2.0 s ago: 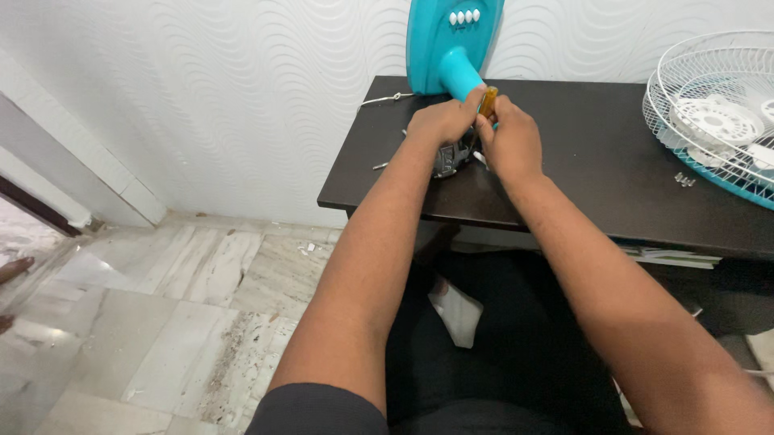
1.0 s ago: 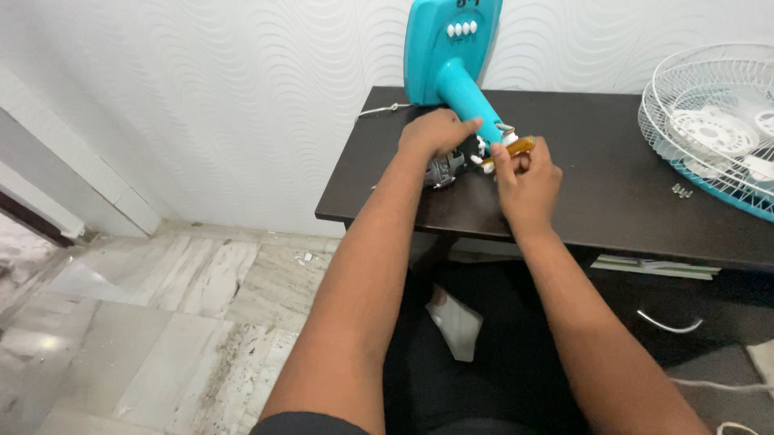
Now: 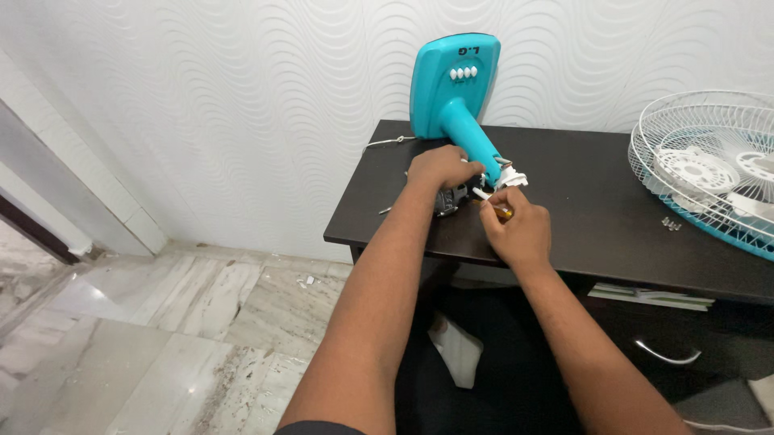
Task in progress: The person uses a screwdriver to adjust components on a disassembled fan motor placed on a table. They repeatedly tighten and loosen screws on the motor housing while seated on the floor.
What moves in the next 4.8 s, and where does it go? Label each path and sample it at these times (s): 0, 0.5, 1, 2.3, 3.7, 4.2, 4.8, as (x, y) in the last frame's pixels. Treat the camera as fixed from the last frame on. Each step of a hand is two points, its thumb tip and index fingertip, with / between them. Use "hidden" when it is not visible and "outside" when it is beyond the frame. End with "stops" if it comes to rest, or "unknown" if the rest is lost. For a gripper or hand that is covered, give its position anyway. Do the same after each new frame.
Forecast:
yellow-handled screwdriver: (497, 210) (496, 220) (497, 215) (508, 224) (503, 219) stops
left hand: (483, 170)/(463, 162) (481, 168)/(462, 167) (481, 168)/(463, 169) (491, 176)/(469, 171) (487, 175)/(463, 170) (488, 177)/(463, 170) (494, 186)/(464, 172)
right hand: (484, 201)/(492, 202) (482, 212)/(494, 213) (492, 210)/(493, 207) (501, 215)/(503, 216) (491, 214)/(504, 217) (490, 213)/(499, 214) (488, 214)/(495, 215)

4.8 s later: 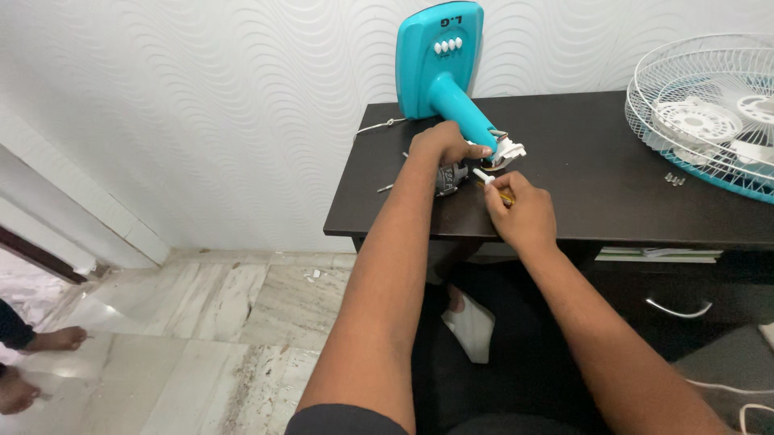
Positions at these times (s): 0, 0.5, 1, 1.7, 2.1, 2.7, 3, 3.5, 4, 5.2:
left hand: (491, 157)/(459, 146) (471, 175)/(462, 167) (473, 173)/(463, 158) (470, 177)/(457, 163) (471, 177)/(457, 160) (472, 175)/(457, 160) (471, 177)/(458, 160) (472, 179)/(458, 163) (473, 178)/(459, 163) (493, 163)/(468, 153)
right hand: (487, 186)/(494, 186) (479, 192)/(491, 190) (474, 201)/(475, 190) (487, 194)/(499, 191) (488, 198)/(495, 191) (489, 193)/(503, 193) (486, 198)/(498, 194) (488, 197)/(502, 195) (493, 192)/(498, 195) (490, 193)/(502, 200)

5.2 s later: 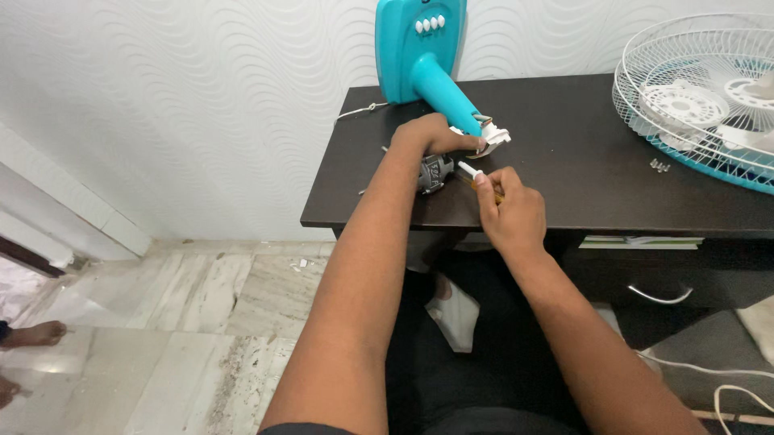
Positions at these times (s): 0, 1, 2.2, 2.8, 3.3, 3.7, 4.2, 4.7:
yellow-handled screwdriver: (486, 191) (482, 191) (485, 195) (480, 194) (477, 197) (482, 195) (543, 171) hidden
left hand: (479, 149)/(455, 138) (469, 135)/(454, 136) stops
right hand: (475, 180)/(488, 187) (474, 190)/(479, 184) (474, 183)/(481, 181) (471, 190)/(476, 181) (466, 198)/(467, 192) (472, 185)/(480, 183) (561, 221)/(531, 178) (696, 173)/(674, 81)

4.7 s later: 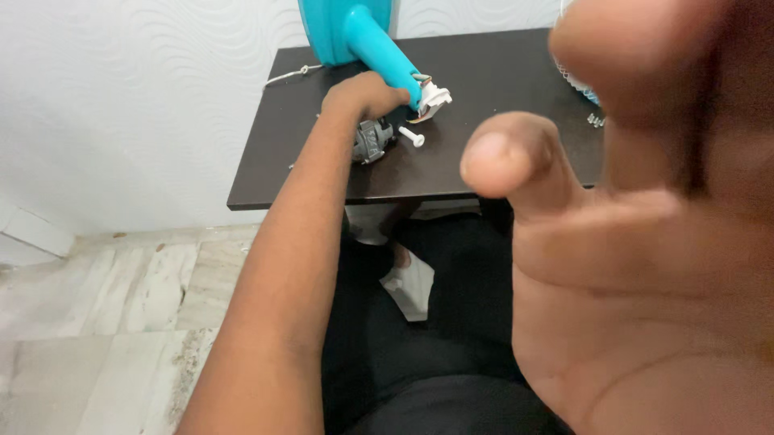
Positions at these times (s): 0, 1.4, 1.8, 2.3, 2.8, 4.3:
yellow-handled screwdriver: hidden (463, 161) (433, 158) (437, 152) (431, 155) (430, 162)
right hand: (659, 119)/outside (461, 138)/(439, 137) (427, 158)/(434, 150) (429, 152)/(437, 147) (422, 154)/(432, 147) (417, 159)/(431, 150)

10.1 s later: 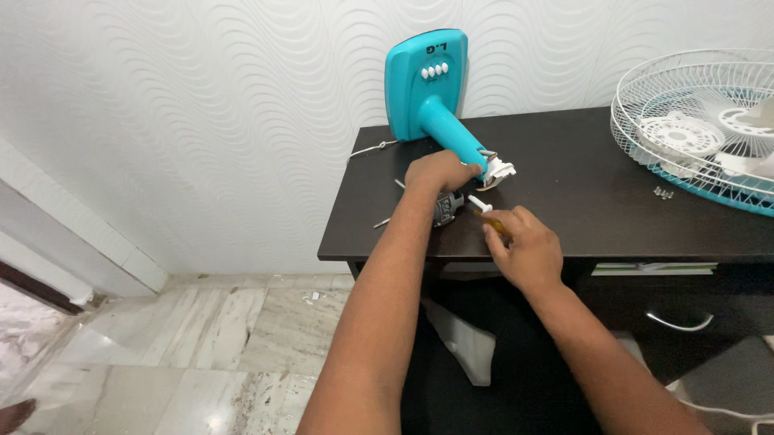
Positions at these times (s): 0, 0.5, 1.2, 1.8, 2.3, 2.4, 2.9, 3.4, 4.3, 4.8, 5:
yellow-handled screwdriver: (491, 222) (491, 224) (494, 226) (500, 188) (490, 179) (489, 179) (488, 183) (489, 183) (482, 167) (463, 153) (462, 151)
left hand: (479, 169)/(460, 173) (476, 167)/(457, 177) (477, 167)/(456, 177) (483, 164)/(461, 170) (480, 161)/(458, 170) (482, 161)/(461, 171) (485, 165)/(458, 177) (485, 165)/(460, 175) (477, 137)/(460, 166) (454, 113)/(454, 152) (451, 112)/(453, 145)
right hand: (486, 228)/(489, 217) (482, 224)/(496, 219) (486, 225)/(488, 216) (493, 188)/(495, 182) (476, 184)/(484, 180) (473, 186)/(483, 182) (474, 190)/(483, 178) (475, 189)/(482, 180) (469, 177)/(477, 166) (454, 168)/(464, 161) (455, 166)/(465, 159)

